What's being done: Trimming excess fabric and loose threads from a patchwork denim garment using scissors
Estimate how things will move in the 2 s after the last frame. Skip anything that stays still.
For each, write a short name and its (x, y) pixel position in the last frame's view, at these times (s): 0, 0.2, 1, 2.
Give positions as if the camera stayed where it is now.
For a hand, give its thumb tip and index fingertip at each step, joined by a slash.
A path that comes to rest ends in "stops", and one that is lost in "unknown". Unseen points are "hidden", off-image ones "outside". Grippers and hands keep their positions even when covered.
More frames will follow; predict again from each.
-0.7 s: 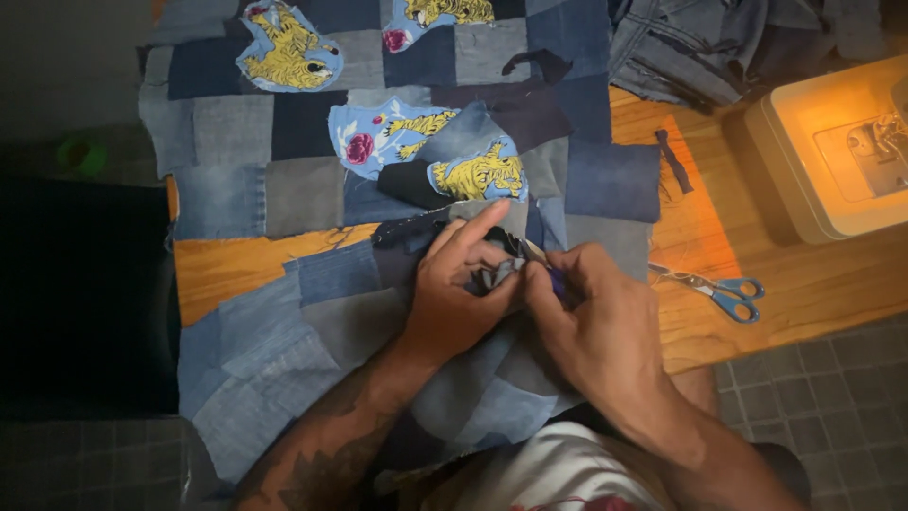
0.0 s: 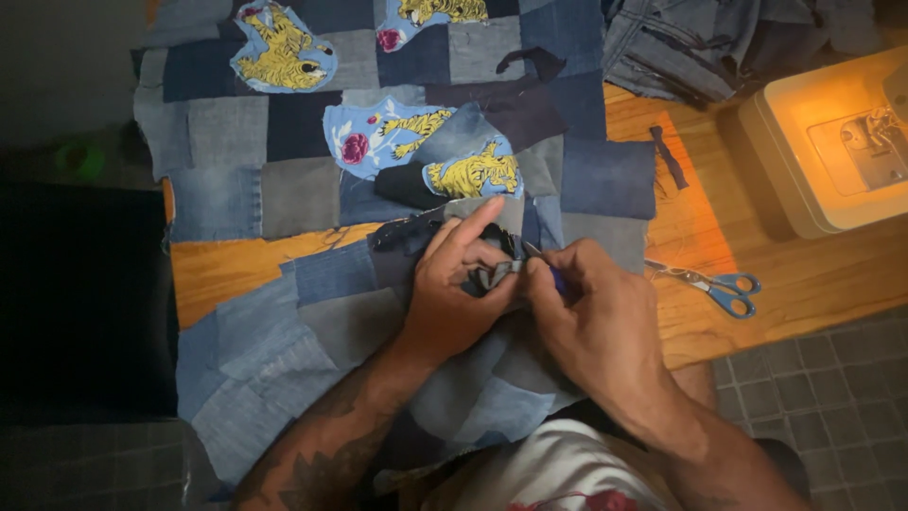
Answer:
purple thread snips: (548, 268) (547, 266) (547, 268) (519, 297)
left hand: (513, 264)/(498, 202) (520, 263)/(498, 203) (519, 266)/(493, 200) (474, 290)/(433, 201)
right hand: (534, 269)/(546, 273) (532, 270)/(549, 270) (532, 273)/(549, 273) (495, 301)/(499, 284)

